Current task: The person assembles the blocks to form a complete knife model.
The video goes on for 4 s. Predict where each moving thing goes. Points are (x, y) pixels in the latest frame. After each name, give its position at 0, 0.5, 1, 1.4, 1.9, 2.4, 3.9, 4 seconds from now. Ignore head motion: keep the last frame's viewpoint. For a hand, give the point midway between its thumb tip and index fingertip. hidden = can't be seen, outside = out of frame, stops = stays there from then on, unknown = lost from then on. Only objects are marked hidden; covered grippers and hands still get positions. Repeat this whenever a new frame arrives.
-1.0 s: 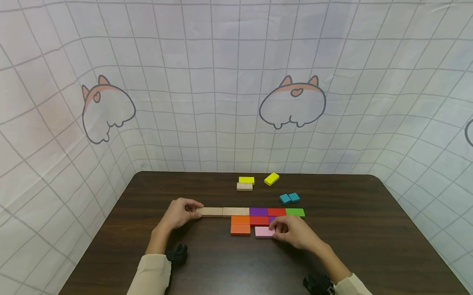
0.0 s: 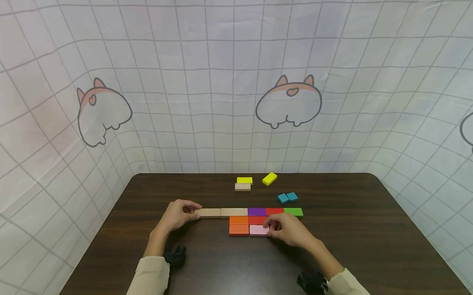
right hand: (264, 228) (263, 227) (263, 227) (265, 224) (269, 194) (269, 180) (268, 184) (268, 184)

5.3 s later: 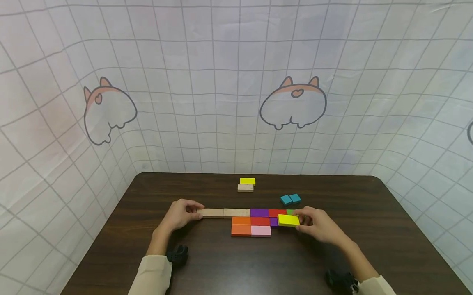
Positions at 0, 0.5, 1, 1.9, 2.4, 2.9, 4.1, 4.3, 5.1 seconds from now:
yellow rectangular block: (288, 220) (290, 227) (291, 232) (290, 232) (286, 231) (280, 230) stops
right hand: (290, 218) (292, 225) (293, 230) (294, 228) (290, 228) (285, 228) (286, 225) (286, 222) (265, 185)

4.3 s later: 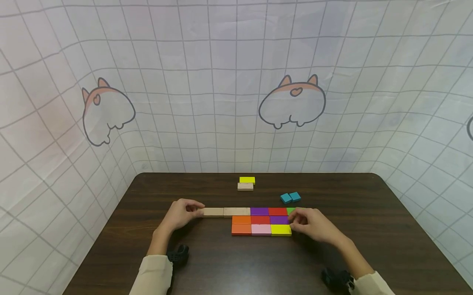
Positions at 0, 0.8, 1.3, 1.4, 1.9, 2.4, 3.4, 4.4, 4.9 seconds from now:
short natural wood block: (245, 187) (245, 187) (245, 187) (245, 187) (245, 187) (247, 190) (250, 192) (275, 227) (267, 238)
right hand: (287, 221) (265, 184) (254, 183) (253, 184) (251, 185) (252, 187) (255, 191) (279, 226) (272, 236)

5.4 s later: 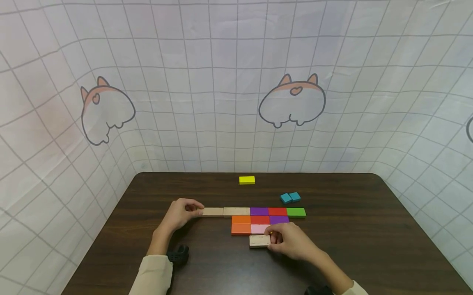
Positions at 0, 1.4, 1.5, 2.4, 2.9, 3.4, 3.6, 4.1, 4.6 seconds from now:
short natural wood block: (259, 241) (250, 240) (249, 240) (241, 239) stops
right hand: (265, 239) (256, 237) (255, 236) (247, 237) (247, 236) (250, 212) (252, 196) (253, 180) (251, 177)

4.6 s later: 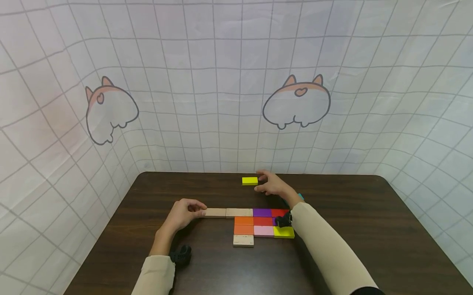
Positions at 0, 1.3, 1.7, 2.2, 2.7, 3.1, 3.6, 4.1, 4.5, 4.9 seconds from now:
yellow rectangular block: (250, 181) (250, 184) (252, 184) (259, 193) (268, 209) (273, 219) (271, 237) (273, 240) stops
right hand: (254, 178) (254, 183) (256, 182) (262, 190) (271, 208) (276, 218) (274, 233) (276, 237) stops

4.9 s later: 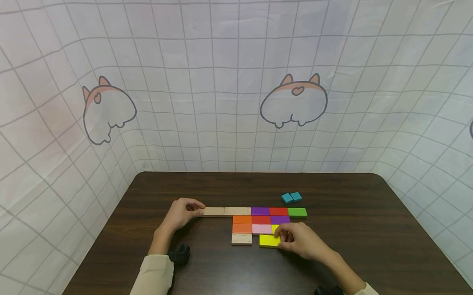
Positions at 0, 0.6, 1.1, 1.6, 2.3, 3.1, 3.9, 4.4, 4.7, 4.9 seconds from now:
teal square block: (296, 196) (296, 196) (296, 196) (296, 196) (296, 196) (296, 196) (297, 195) (304, 196) (307, 204) (306, 211)
right hand: (275, 238) (272, 237) (268, 237) (268, 236) (273, 226) (297, 190) (296, 193) (303, 194) (306, 202) (305, 209)

